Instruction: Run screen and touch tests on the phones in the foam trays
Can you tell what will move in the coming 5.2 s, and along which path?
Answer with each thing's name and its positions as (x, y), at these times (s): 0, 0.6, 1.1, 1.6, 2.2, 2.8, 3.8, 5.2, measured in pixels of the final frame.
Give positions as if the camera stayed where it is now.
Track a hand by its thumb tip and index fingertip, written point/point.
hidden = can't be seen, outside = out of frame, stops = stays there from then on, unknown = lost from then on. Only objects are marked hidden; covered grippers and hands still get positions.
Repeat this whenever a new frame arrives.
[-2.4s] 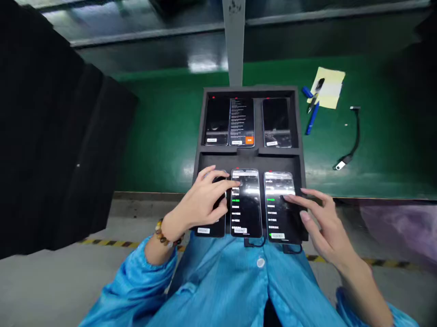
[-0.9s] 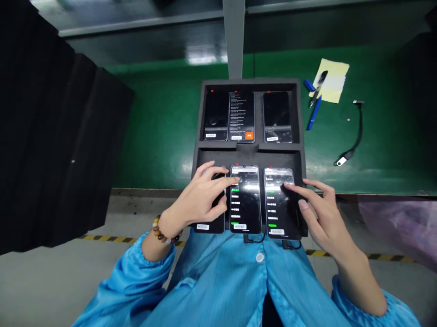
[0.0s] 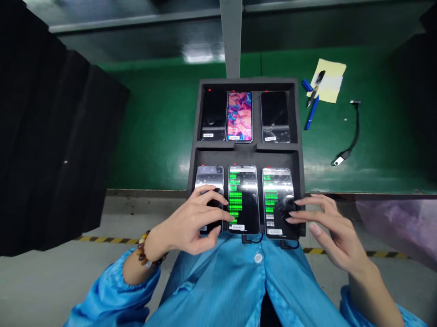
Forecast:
short black USB adapter cable: (253, 242) (253, 242) (253, 242) (253, 242) (253, 242) (253, 242) (253, 242) (308, 278)
short black USB adapter cable: (291, 247) (291, 247) (291, 247) (291, 247) (291, 247) (291, 247) (291, 247) (311, 262)
left hand: (216, 224)/(234, 220) (212, 216)/(230, 208) (218, 211)/(236, 203) (219, 199)/(236, 184) (220, 198)/(236, 186) (219, 197)/(236, 189) (217, 199)/(233, 184) (294, 286)/(303, 287)
right hand: (307, 225)/(291, 217) (312, 219)/(297, 206) (304, 217)/(290, 205) (302, 205)/(289, 189) (300, 202)/(285, 189) (299, 204)/(284, 191) (303, 198)/(294, 180) (318, 274)/(297, 250)

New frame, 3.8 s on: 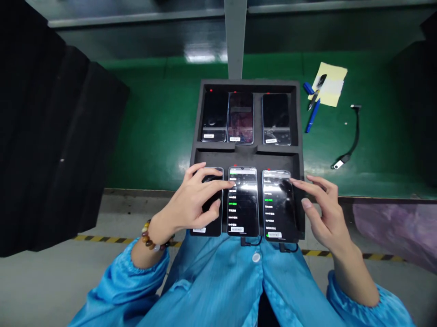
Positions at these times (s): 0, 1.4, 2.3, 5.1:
short black USB adapter cable: (251, 243) (295, 266) (341, 136) (340, 129)
short black USB adapter cable: (290, 250) (304, 258) (347, 138) (347, 130)
left hand: (217, 201)/(233, 185) (294, 291)/(302, 291) (209, 173)/(215, 162) (184, 188)/(189, 183)
right hand: (303, 201)/(295, 182) (317, 278)/(296, 253) (341, 78)/(343, 89) (317, 190)/(311, 179)

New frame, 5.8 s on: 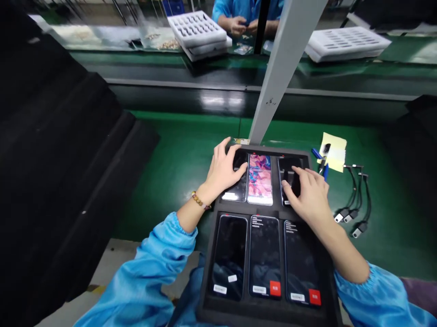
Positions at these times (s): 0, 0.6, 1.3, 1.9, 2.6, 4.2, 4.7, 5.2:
black foam tray with six phones: (268, 218) (268, 218) (268, 218) (268, 218) (266, 218) hidden outside outside
left hand: (244, 166)/(239, 149) (244, 161)/(243, 147) (241, 158)/(243, 150) (251, 158)/(252, 158) (250, 154)/(252, 156) unknown
right hand: (285, 183)/(290, 168) (281, 181)/(302, 167) (263, 174)/(273, 164) (270, 178)/(272, 167) (304, 183)/(308, 170) unknown

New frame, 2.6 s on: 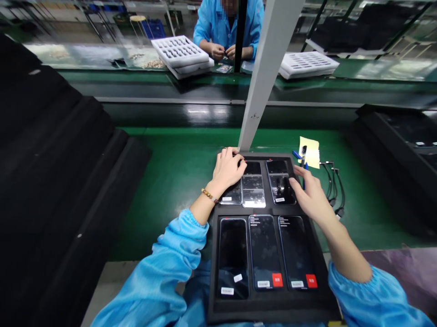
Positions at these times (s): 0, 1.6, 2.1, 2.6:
black foam tray with six phones: (263, 216) hidden outside outside

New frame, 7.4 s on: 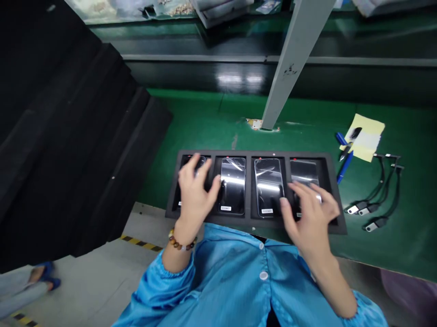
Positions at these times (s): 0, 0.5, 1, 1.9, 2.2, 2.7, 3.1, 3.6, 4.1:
smartphone with pink and blue wallpaper: (306, 185) (306, 185) (306, 185) (306, 185) (305, 187) (308, 187) (304, 187) (306, 188) (315, 201)
smartphone with purple wallpaper: (232, 185) (232, 185) (232, 185) (232, 185) (235, 185) (234, 187) (234, 189) (233, 188) (236, 202)
left hand: (219, 176)/(214, 160) (241, 180)/(239, 155) (241, 176)/(241, 155) (241, 183)/(242, 163) (239, 184)/(243, 163) (240, 186)/(239, 164) (239, 189)/(243, 166) (238, 189)/(243, 168) (237, 197)/(240, 173)
right hand: (283, 199)/(290, 183) (260, 195)/(270, 178) (262, 197)/(271, 180) (295, 197)/(312, 179) (299, 195)/(317, 175) (282, 195)/(293, 175) (299, 192)/(318, 172) (307, 178)/(312, 169) (308, 197)/(317, 178)

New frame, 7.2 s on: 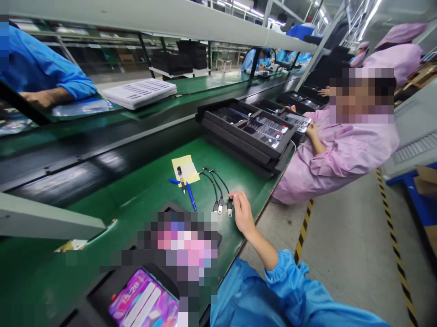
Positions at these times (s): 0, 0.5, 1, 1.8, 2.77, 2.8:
black foam tray with four phones: (154, 277) (154, 277) outside outside (161, 287) (160, 288)
right hand: (236, 196)/(227, 197) (237, 196)/(227, 197) (238, 199)/(230, 200) (203, 234)/(191, 225) (209, 236)/(196, 223) (209, 236)/(196, 223)

